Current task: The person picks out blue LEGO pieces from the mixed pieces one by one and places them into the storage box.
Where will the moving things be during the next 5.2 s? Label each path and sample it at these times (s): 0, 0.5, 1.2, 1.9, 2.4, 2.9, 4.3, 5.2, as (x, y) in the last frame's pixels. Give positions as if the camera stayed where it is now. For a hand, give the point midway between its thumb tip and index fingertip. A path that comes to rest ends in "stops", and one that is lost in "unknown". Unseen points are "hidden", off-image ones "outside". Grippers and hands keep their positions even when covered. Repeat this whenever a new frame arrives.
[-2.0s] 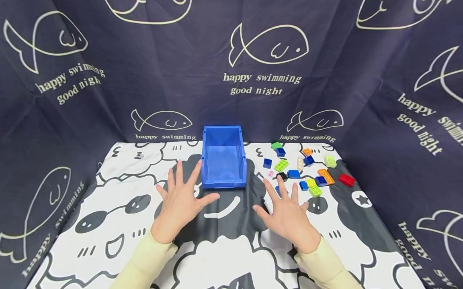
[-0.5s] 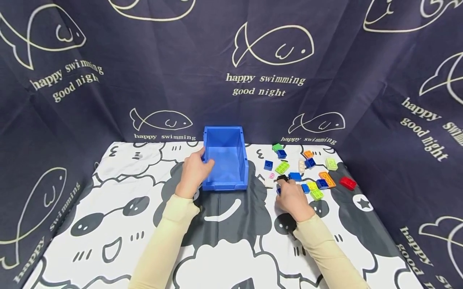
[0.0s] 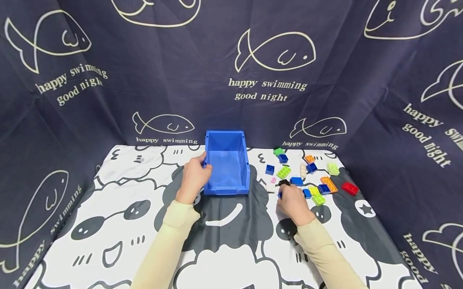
blue square LEGO brick: (281, 195) (276, 190) (268, 165) (244, 153) (232, 157) (229, 162) (220, 179) (220, 179)
right hand: (286, 198) (280, 190) (271, 163) (246, 152) (234, 155) (230, 159) (242, 152) (273, 149)

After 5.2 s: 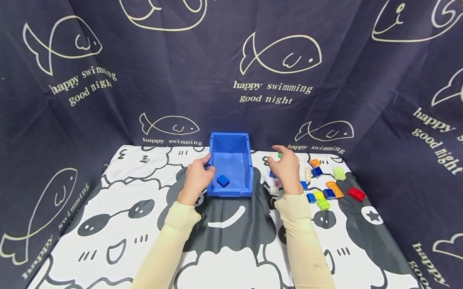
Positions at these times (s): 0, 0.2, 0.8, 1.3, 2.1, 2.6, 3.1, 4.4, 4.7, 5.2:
dark blue square LEGO brick: (272, 174) (272, 174) (272, 172) (272, 170) (271, 171) (271, 171) (273, 166) (251, 151) (238, 160) (232, 166)
right hand: (277, 152) (277, 155) (275, 164) (274, 169) (274, 172) (274, 172) (275, 165) (252, 149) (238, 158) (232, 165)

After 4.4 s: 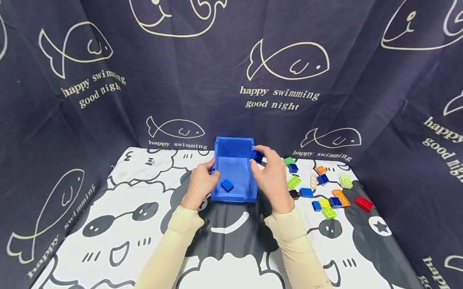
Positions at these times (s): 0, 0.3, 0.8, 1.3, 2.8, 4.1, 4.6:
dark blue square LEGO brick: (257, 157) (243, 165) (237, 171) (236, 173) hidden (245, 189) (245, 189)
right hand: (258, 154) (243, 163) (236, 169) (237, 171) (239, 169) (293, 155) (296, 162)

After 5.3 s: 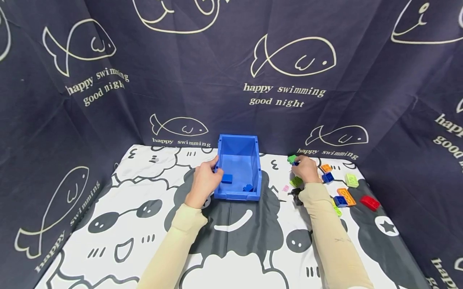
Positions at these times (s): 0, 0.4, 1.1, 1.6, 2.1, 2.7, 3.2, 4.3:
dark blue square LEGO brick: (296, 164) (296, 164) (298, 162) (296, 154) (278, 152) (249, 161) (242, 167) hidden
right hand: (301, 165) (301, 166) (302, 164) (300, 153) (280, 152) (250, 161) (243, 167) (240, 173)

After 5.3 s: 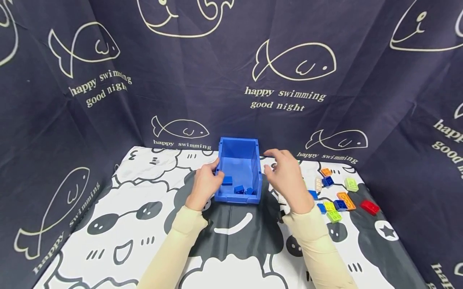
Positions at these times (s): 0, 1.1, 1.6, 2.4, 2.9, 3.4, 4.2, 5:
blue rectangular LEGO brick: (313, 194) (313, 194) (313, 194) hidden hidden (310, 186) (303, 176) (265, 169)
right hand: (271, 159) (317, 184) (314, 194) (313, 198) (314, 198) (314, 190) (303, 176) (264, 170)

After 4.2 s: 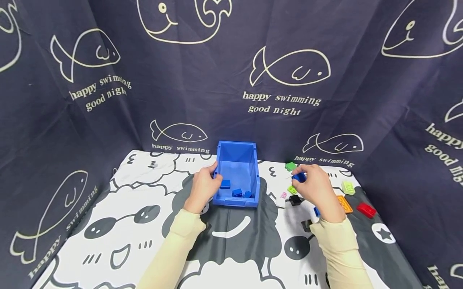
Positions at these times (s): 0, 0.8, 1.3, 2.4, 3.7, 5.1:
blue rectangular LEGO brick: (300, 177) (261, 171) (246, 173) (234, 181) (232, 189) (232, 189)
right hand: (300, 178) (262, 172) (246, 175) (237, 184) (240, 181) (317, 164)

